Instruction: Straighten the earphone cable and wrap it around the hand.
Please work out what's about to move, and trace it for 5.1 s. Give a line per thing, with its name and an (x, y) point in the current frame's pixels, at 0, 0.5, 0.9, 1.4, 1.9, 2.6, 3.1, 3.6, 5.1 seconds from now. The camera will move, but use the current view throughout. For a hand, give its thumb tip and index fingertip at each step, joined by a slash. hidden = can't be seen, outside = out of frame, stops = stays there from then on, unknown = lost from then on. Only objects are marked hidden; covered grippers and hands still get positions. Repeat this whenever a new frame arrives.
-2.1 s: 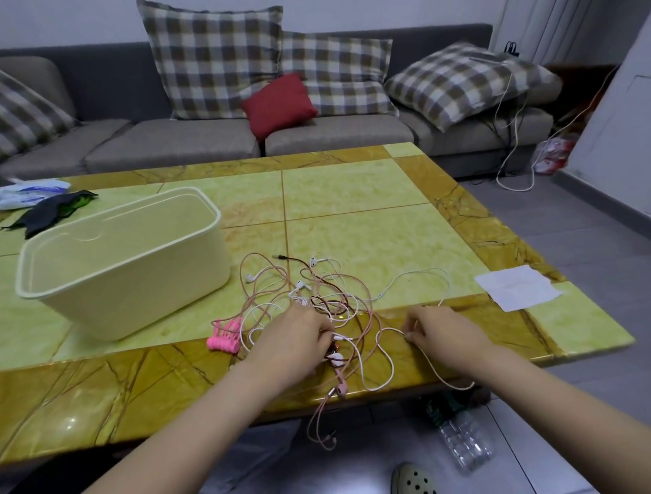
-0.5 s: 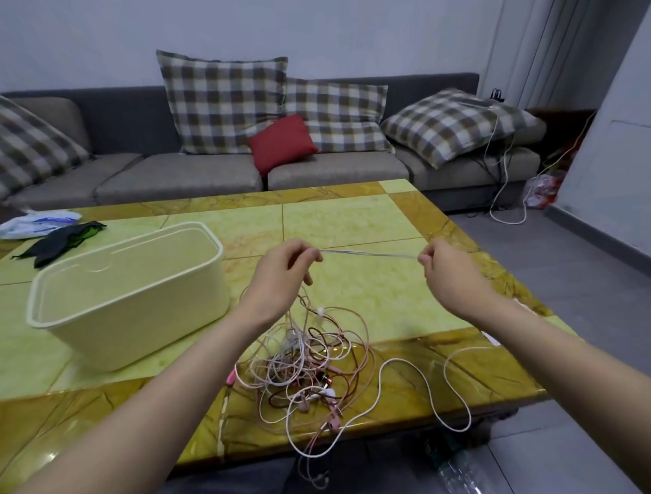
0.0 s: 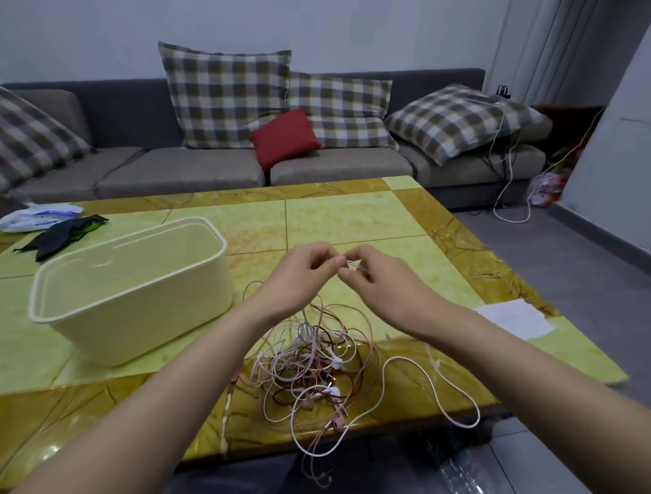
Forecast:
white earphones: (381, 326) (384, 320) (378, 352) (378, 348) (376, 350) (374, 353) (373, 350) (380, 354) (375, 338)
left hand: (344, 254)/(347, 271) (320, 286)/(330, 301) (337, 298)/(355, 309) (325, 324)/(325, 330) (309, 297)/(310, 310) (315, 303)/(327, 295) (311, 323)/(300, 325) (286, 307)/(275, 314) (315, 290)/(320, 319)
right hand: (337, 264)/(334, 260) (397, 247)/(389, 263) (323, 280)/(334, 314) (345, 270)/(348, 289) (362, 276)/(370, 296) (335, 265)/(329, 286) (345, 264)/(340, 287) (377, 265)/(369, 284) (361, 276)/(361, 280)

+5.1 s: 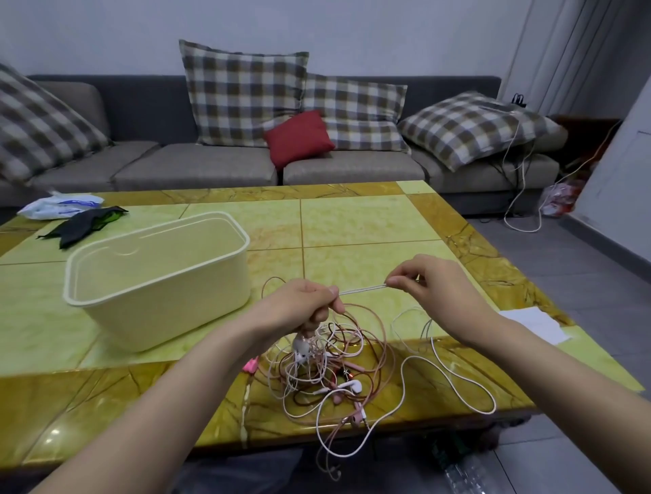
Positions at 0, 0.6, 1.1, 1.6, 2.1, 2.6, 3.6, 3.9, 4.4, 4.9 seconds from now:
white earphones: (397, 336) (395, 331) (387, 333) (368, 322) (348, 301) (327, 296) (329, 306) (328, 303) (325, 295) (322, 314)
left hand: (340, 287)/(345, 315) (322, 274)/(336, 295) (301, 258)/(314, 276) (314, 252)/(338, 270) (301, 246)/(322, 246) (275, 222)/(298, 215) (320, 278)/(348, 289) (315, 255)/(343, 245) (306, 246)/(330, 232) (329, 289)/(345, 302)
right hand: (385, 276)/(383, 279) (381, 268)/(379, 276) (362, 274)/(359, 285) (364, 275)/(352, 286) (356, 285)/(342, 299) (336, 298)/(326, 313) (340, 268)/(334, 280) (341, 281)/(326, 295) (333, 306)/(325, 323) (330, 305)/(322, 322)

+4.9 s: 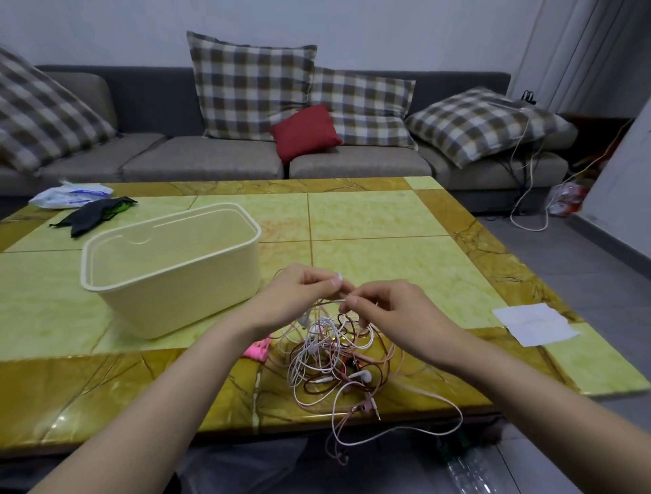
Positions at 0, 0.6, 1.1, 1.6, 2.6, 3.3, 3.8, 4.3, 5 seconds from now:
white earphones: (336, 304) (331, 288) (313, 278) (333, 312) (304, 269) (323, 293) (311, 267) (334, 326) (342, 313)
left hand: (343, 279)/(358, 293) (318, 245)/(348, 233) (315, 232)/(339, 235) (347, 287)/(370, 306) (294, 227)/(320, 218) (324, 250)/(350, 253) (301, 221)/(330, 217) (355, 294)/(365, 324) (343, 269)/(352, 283)
right hand: (343, 295)/(336, 312) (354, 278)/(347, 297) (342, 300)/(329, 315) (355, 270)/(359, 285) (336, 300)/(324, 318) (362, 264)/(357, 286) (346, 311)/(333, 325) (355, 311)/(342, 320) (359, 294)/(350, 290)

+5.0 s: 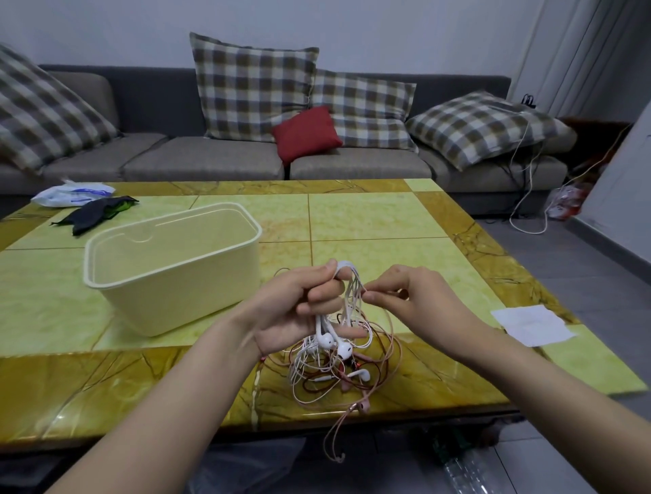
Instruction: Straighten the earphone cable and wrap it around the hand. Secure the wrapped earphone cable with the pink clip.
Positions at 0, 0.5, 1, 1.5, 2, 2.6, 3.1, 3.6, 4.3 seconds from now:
white earphones: (341, 311) (332, 314) (328, 329) (331, 336) (336, 317) (289, 328) (235, 316) (250, 319) (259, 320)
tangle of pink, white and dark earphones: (336, 354) (336, 354) (336, 354) (336, 354) (336, 354) (336, 354) (332, 332) (359, 314) (347, 309)
left hand: (343, 267)/(351, 281) (342, 266)/(361, 279) (344, 287)/(358, 308) (346, 297)/(349, 316) (357, 329)/(366, 304) (298, 320)/(297, 342) (234, 325)/(238, 336) (251, 333)/(263, 336) (264, 336)/(266, 330)
right hand: (359, 293)/(350, 289) (349, 294)/(342, 305) (342, 310)/(349, 260) (343, 316)/(347, 322) (350, 300)/(348, 296) (296, 307)/(296, 308) (303, 355)/(281, 336) (343, 306)/(334, 300) (301, 333)/(289, 326)

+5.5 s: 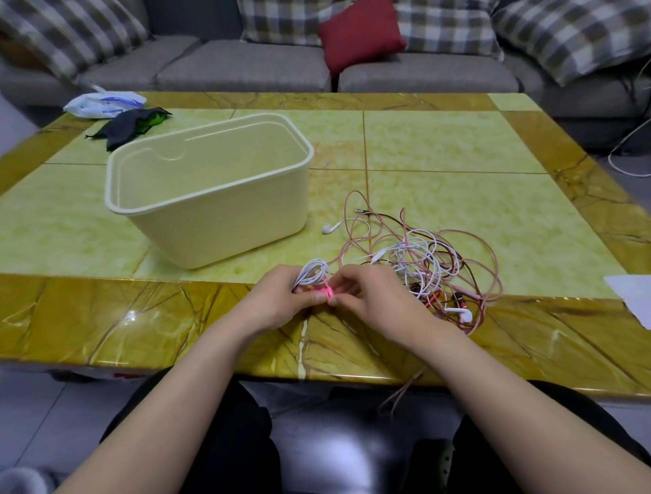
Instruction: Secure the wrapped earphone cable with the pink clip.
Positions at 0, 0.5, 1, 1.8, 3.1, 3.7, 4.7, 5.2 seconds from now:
white earphones: (309, 277) (307, 276) (309, 278) (309, 243) (308, 240) (404, 273) (441, 308) (435, 323)
pink clip: (328, 291) (327, 290) (330, 291) (345, 246) (357, 258) (460, 260) (488, 280) (450, 302)
bunch of pink clips: (324, 295) (322, 296) (323, 299) (300, 320) stops
left hand: (331, 295)/(319, 298) (327, 292)/(328, 297) (331, 296)/(325, 297) (312, 241)/(318, 231) (341, 236)/(352, 242) (412, 279)/(419, 294) (429, 312)/(429, 329) (425, 314)/(429, 327)
right hand: (328, 299)/(326, 286) (322, 296)/(318, 283) (330, 290)/(320, 286) (348, 243)/(344, 239) (376, 277)/(362, 258) (465, 257)/(443, 280) (453, 284)/(452, 297) (424, 297)/(434, 322)

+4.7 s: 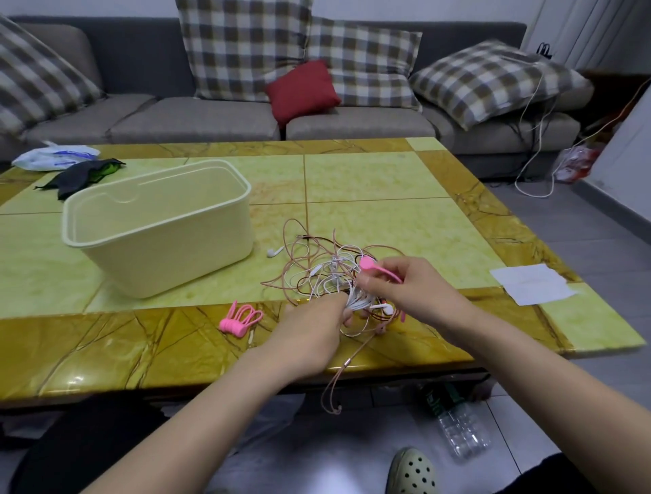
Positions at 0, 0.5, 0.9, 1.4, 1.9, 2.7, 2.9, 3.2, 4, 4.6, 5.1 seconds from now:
white earphones: (354, 299) (350, 312) (350, 292) (355, 304) (348, 304) (338, 298) (333, 297) (340, 287) (387, 334) (363, 324) (359, 315)
pink clip: (380, 271) (358, 292) (368, 274) (388, 283) (375, 284) (354, 284) (348, 285) (333, 297) (382, 313) (376, 324) (364, 308)
left hand: (345, 304)/(346, 317) (341, 305)/(346, 315) (330, 298)/(352, 275) (324, 304)/(344, 299) (323, 310)/(345, 287) (316, 307)/(338, 288) (311, 305)/(326, 295) (324, 279)/(330, 293) (362, 325)/(387, 288) (367, 309)/(376, 324) (366, 296)/(376, 298)
right hand: (356, 277)/(358, 288) (338, 291)/(349, 310) (351, 270)/(361, 289) (366, 280)/(371, 299) (345, 283)/(348, 301) (336, 283)/(339, 292) (332, 281)/(330, 290) (343, 301)/(341, 308) (377, 307)/(374, 306) (369, 313)/(367, 311) (368, 297)/(351, 288)

